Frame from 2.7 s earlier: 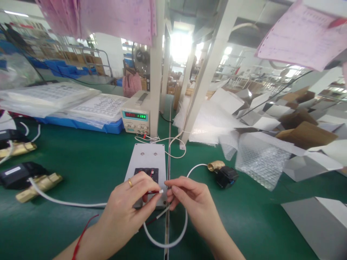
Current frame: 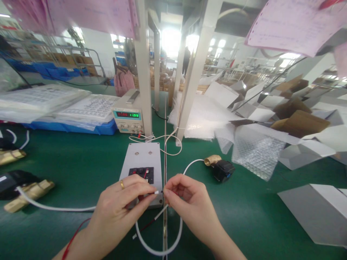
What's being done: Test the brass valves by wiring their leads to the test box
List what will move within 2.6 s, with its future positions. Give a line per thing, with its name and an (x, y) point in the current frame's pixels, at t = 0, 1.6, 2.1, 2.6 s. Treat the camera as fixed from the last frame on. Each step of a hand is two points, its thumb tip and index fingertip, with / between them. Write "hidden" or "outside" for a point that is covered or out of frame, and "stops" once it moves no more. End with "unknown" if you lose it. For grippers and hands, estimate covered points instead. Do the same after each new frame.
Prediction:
white valve cable with red and black leads and white connector: (82, 209) (84, 210) (80, 219) (75, 241)
left hand: (153, 189)/(156, 195) (154, 194)/(158, 202) (148, 190)/(151, 192) (20, 173)/outside
right hand: (164, 192)/(165, 195) (161, 194)/(164, 197) (155, 197)/(159, 209) (146, 215)/(154, 225)

